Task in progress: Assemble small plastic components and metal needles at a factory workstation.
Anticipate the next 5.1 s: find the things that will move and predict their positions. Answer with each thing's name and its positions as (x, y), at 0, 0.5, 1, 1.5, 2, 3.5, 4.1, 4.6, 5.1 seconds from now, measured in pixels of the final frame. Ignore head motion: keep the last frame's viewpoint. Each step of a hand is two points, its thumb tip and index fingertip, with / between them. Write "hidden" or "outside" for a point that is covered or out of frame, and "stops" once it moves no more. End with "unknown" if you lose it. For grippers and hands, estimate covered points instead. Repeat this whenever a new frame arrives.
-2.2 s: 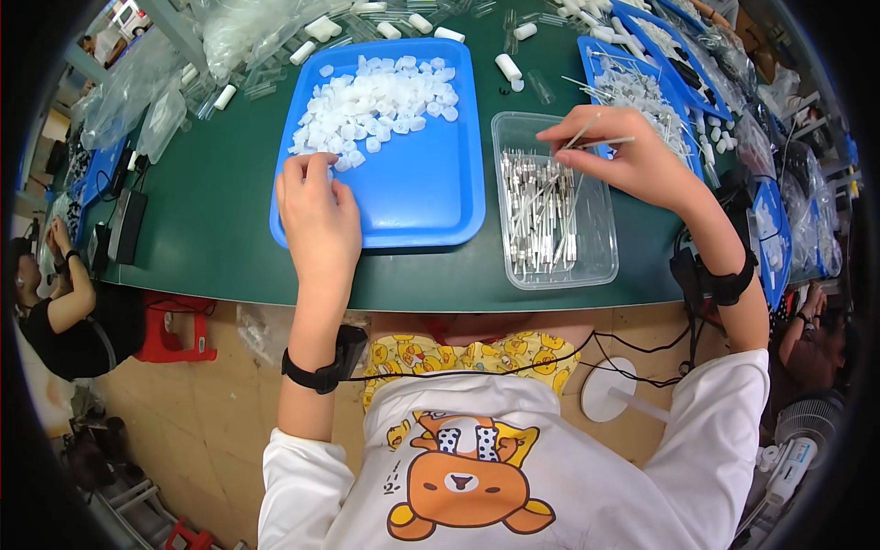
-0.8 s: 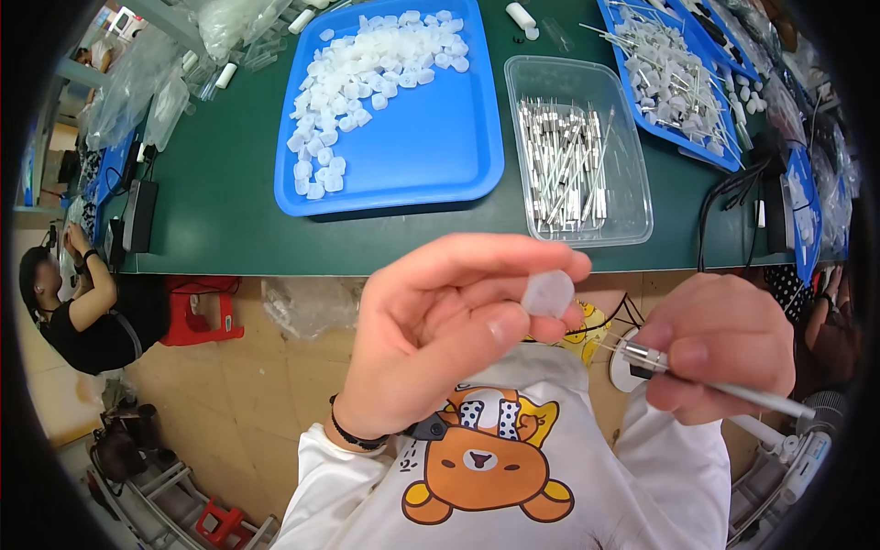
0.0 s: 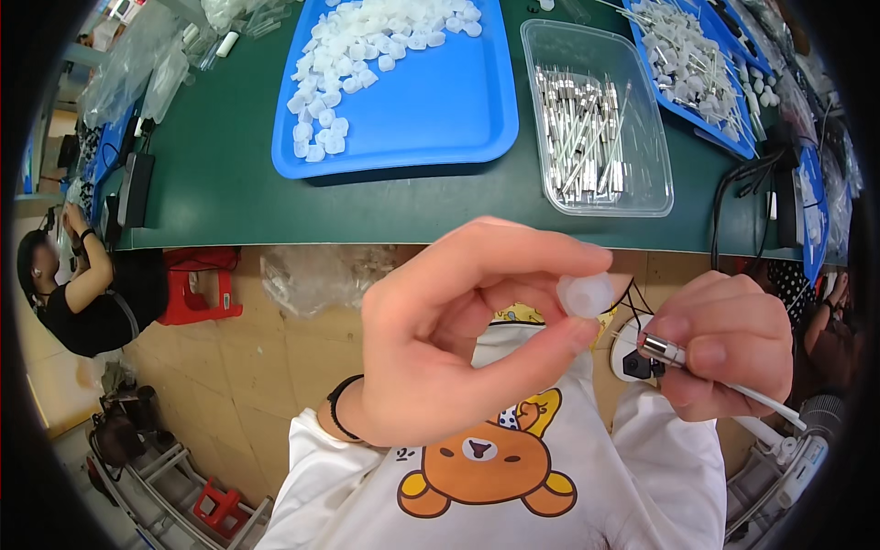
translucent white plastic cap: (586, 294) (593, 345) (578, 331) (579, 323) (578, 316) (593, 373) (591, 294) (594, 298) (592, 310)
metal needle with white stem: (718, 378) (702, 400) (679, 395) (682, 383) (669, 390) (681, 396) (632, 246) (618, 248) (615, 259)
metal needle with white stem: hidden hidden hidden hidden hidden hidden (641, 238) (628, 240) (623, 254)
left hand: (572, 343)/(575, 250) (575, 383)/(592, 314) (560, 362)/(578, 296) (572, 358)/(578, 276) (577, 367)/(576, 269) (593, 407)/(601, 326) (588, 322)/(564, 265) (572, 304)/(568, 286) (573, 322)/(556, 307)
right hand: (648, 394)/(692, 353) (638, 418)/(680, 382) (609, 390)/(653, 363) (608, 389)/(650, 351) (603, 390)/(646, 354) (607, 416)/(653, 377) (630, 239)/(609, 263) (616, 236)/(600, 269) (615, 249)/(592, 286)

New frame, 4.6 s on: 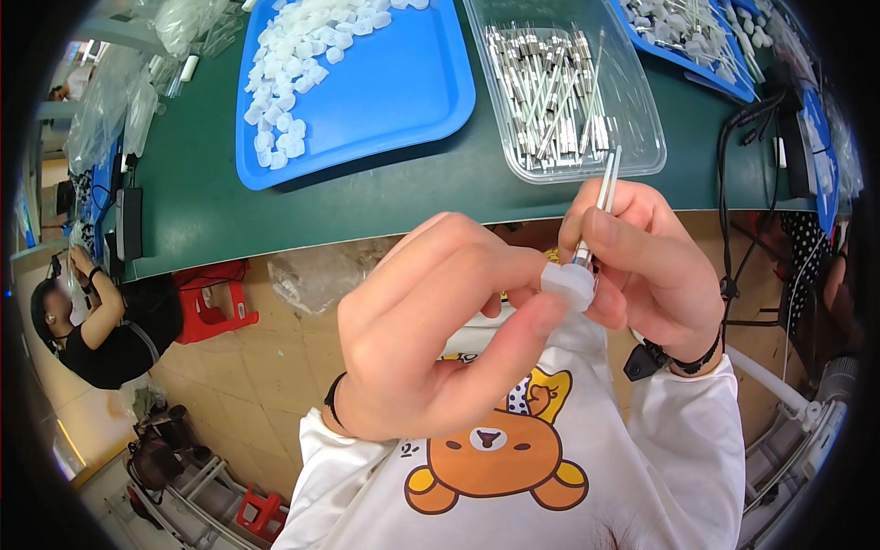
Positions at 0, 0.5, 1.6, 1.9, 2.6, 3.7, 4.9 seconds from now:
translucent white plastic cap: (568, 286) (566, 301) (565, 316) (566, 308) (561, 300) hidden hidden
metal needle with white stem: (595, 220) (592, 234) (598, 246) (603, 239) (603, 233) hidden hidden
translucent white plastic cap: hidden hidden hidden hidden hidden (352, 120) (435, 232)
metal needle with white stem: (606, 209) (602, 227) (609, 235) (614, 227) (616, 218) hidden (547, 178)
left hand: (537, 298)/(534, 273) (537, 321)/(522, 301) (541, 324)/(534, 316) (553, 319)/(542, 310) (549, 308)/(539, 303) (341, 124)/(348, 129) (451, 249)/(423, 192)
right hand: (589, 206)/(578, 246) (590, 222)/(569, 268) (597, 241)/(576, 278) (600, 235)/(580, 269) (600, 243)/(575, 250) outside (491, 237)/(478, 204)

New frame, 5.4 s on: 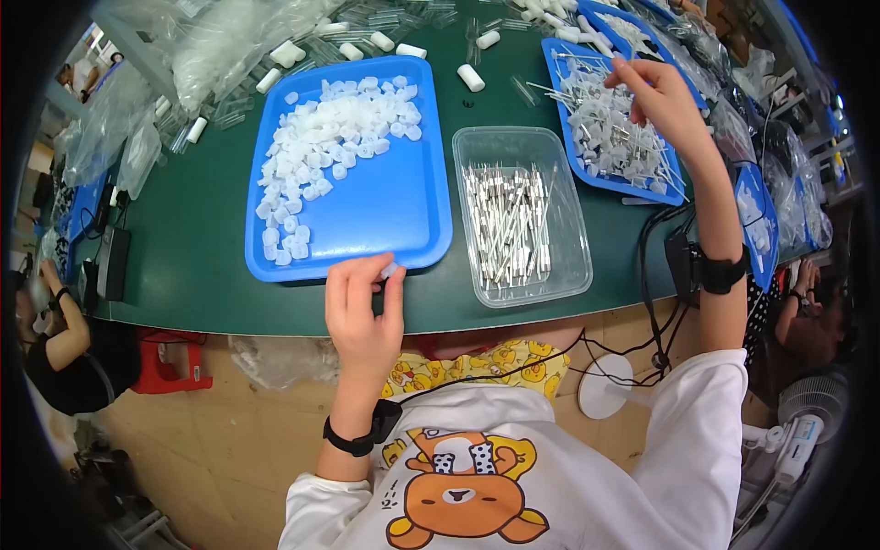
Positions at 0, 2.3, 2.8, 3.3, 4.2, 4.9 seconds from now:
translucent white plastic cap: (389, 269) (384, 264) (386, 385) (485, 340) (497, 340) (489, 345)
metal needle with white stem: hidden hidden (610, 408) (615, 355) (580, 357) (571, 367)
left hand: (392, 272)/(384, 261) (390, 270)/(384, 260) (378, 400)/(390, 364) (473, 352)/(468, 317) (488, 366)/(480, 316) (484, 366)/(488, 319)

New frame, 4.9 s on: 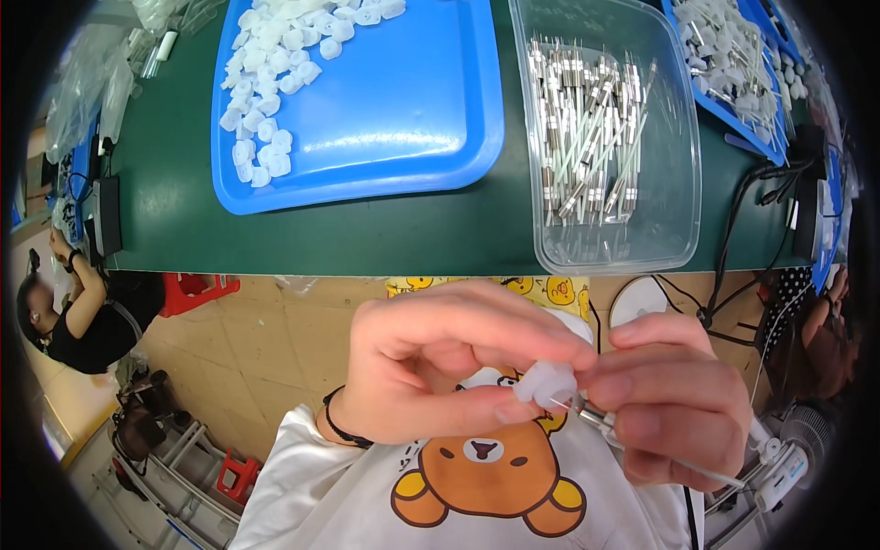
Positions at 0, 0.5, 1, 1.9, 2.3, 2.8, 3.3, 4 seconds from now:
translucent white plastic cap: (546, 384) (543, 393) (537, 373) (543, 376) (521, 378) (497, 380) (506, 375) (522, 366)
metal needle with white stem: (652, 446) (650, 444) (646, 429) (647, 432) (649, 430) (639, 461) (664, 422) (636, 429)
left hand: (530, 409)/(555, 340) (522, 414)/(548, 356) (519, 397)/(540, 334) (530, 403)/(534, 329) (527, 452)/(532, 379) (562, 433)/(554, 411) (522, 390)/(570, 318) (502, 386)/(498, 293)
right hand: (609, 452)/(631, 425) (608, 449)/(631, 422) (604, 436)/(617, 403) (613, 442)/(633, 407) (636, 454)/(645, 404) (619, 470)/(643, 450) (602, 434)/(645, 409) (598, 450)/(616, 401)

